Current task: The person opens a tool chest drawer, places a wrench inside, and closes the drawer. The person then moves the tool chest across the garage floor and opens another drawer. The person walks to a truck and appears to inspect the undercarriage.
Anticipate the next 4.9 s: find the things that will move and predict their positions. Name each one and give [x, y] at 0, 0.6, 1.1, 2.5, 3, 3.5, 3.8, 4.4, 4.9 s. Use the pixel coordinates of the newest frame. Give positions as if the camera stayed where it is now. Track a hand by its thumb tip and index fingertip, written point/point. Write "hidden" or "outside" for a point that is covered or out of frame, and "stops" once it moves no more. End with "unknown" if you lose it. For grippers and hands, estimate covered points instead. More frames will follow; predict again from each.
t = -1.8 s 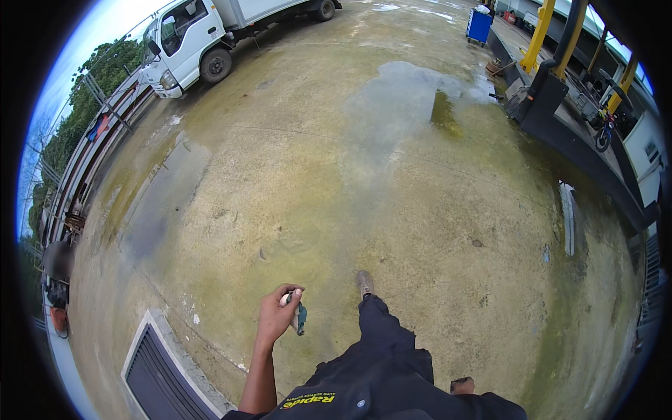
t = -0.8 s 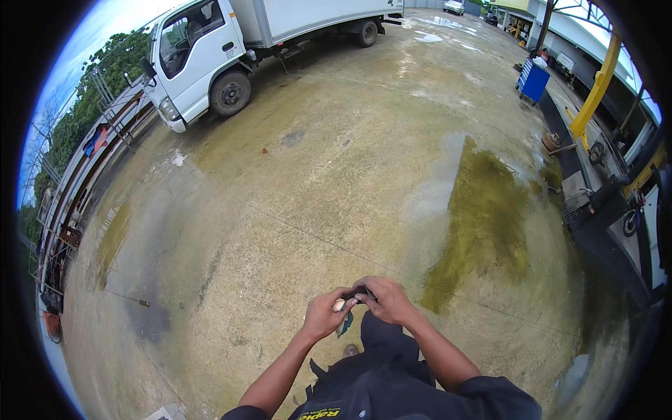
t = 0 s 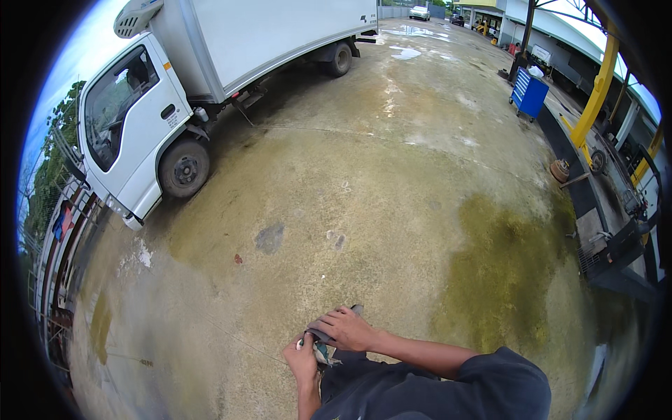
dark gray sandpaper sheet: [319, 333] [362, 160] [350, 125] [290, 80] stops
small white and teal bundle of items: [317, 351] [339, 186] [303, 161] [294, 105] [309, 90] [312, 92] [311, 101] [312, 96] [312, 93]
left hand: [310, 335]/[313, 333] [343, 172]/[342, 180] [319, 155]/[319, 158] [287, 104]/[291, 108] [300, 94]/[305, 95] [309, 94]/[310, 95] [309, 102]/[309, 103] [305, 107]/[305, 110] [303, 99]/[303, 102]
right hand: [321, 342]/[312, 326] [361, 159]/[364, 156] [342, 126]/[341, 130] [290, 80]/[288, 80] stops

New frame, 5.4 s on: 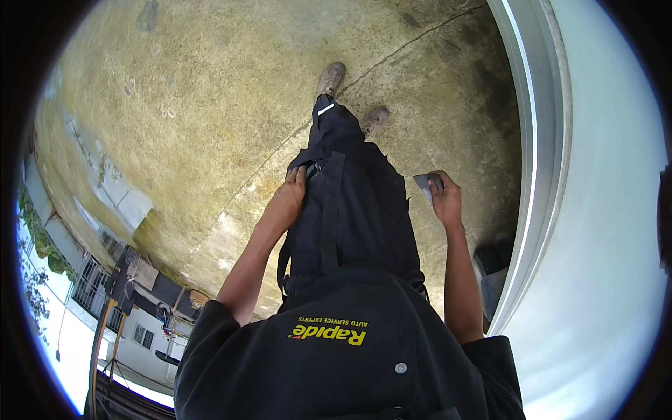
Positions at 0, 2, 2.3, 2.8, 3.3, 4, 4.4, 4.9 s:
dark gray sandpaper sheet: [426, 184] [597, 90] [616, 73] [619, 67] [615, 79] stops
black flashlight: hidden [479, 108] [495, 99] [521, 98] [522, 86] [519, 62] stops
left hand: [300, 190]/[299, 175] [471, 85]/[481, 86] [488, 81]/[500, 81] [514, 88]/[519, 87] [515, 82]/[525, 86] [522, 68]/[527, 69] stops
right hand: [431, 182]/[433, 174] [591, 85]/[601, 97] [609, 65]/[621, 76] [613, 64]/[624, 72] [611, 66]/[620, 74] [612, 68]/[620, 76] stops

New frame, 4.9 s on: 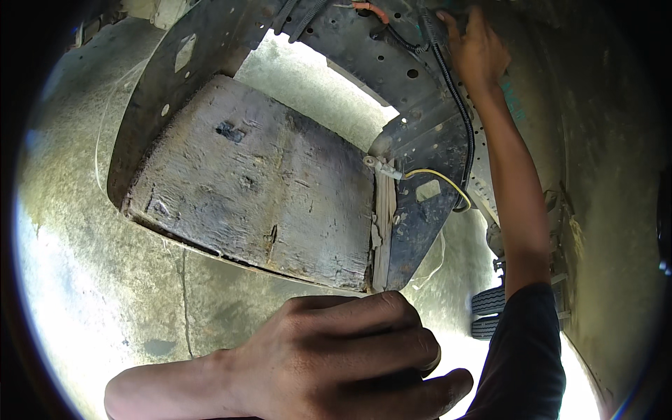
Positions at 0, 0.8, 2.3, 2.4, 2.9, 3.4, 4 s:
dark gray sandpaper sheet: [459, 21] [461, 27] [463, 18] [465, 34] [471, 8] [470, 24] [463, 28]
black flashlight: [397, 382] [374, 403] [348, 372] [342, 377] [331, 358] [314, 359] [320, 367]
left hand: [426, 385]/[462, 380] [393, 375]/[441, 366] [382, 342]/[405, 325] [380, 342]/[404, 324] [355, 340]/[379, 317] [350, 332]/[371, 315] [359, 335]/[379, 320]

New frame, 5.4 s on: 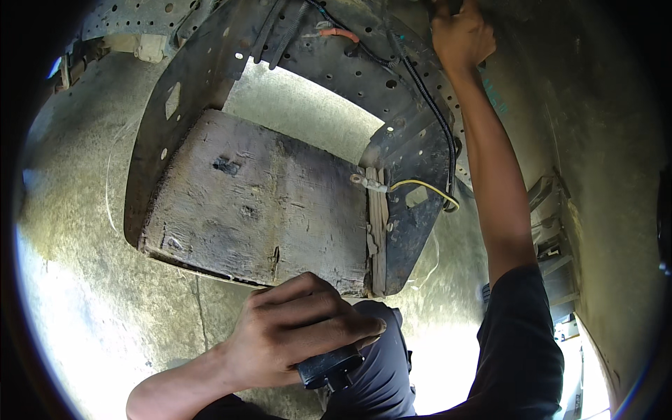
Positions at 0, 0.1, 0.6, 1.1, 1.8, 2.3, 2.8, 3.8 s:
dark gray sandpaper sheet: [452, 6] [444, 24] [441, 3] [433, 17] [447, 5] [430, 26] [439, 5] [436, 10]
black flashlight: [330, 366] [335, 371] [341, 368] [322, 361] [324, 359] [330, 358] [336, 361] [350, 394]
left hand: [360, 343]/[374, 330] [360, 343]/[375, 330] [359, 343]/[388, 332] [349, 338]/[362, 323] [350, 335]/[365, 322] [352, 336]/[371, 321] [352, 337]/[379, 327] [355, 371]/[382, 367]
right hand: [427, 9]/[453, 13] [423, 10]/[449, 13] [415, 8]/[440, 12] [412, 8]/[438, 11] [417, 7]/[443, 13] [416, 11]/[440, 10] [420, 10]/[440, 9] [421, 13]/[445, 10]

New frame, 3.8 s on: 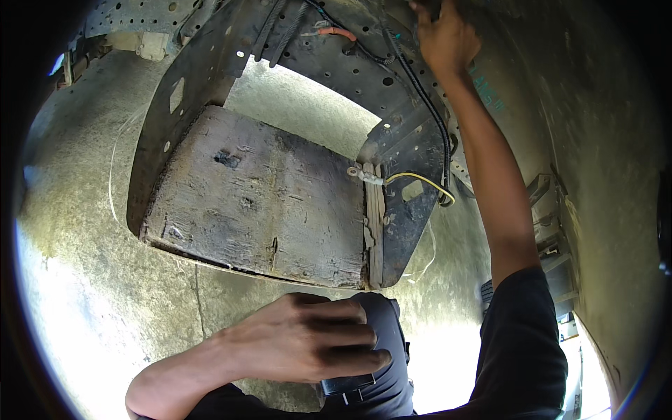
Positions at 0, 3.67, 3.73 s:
left hand: [352, 361]/[378, 357] outside/[471, 410] outside/[472, 408]
right hand: [417, 13]/[441, 9] [426, 36]/[454, 23] [419, 24]/[446, 10]

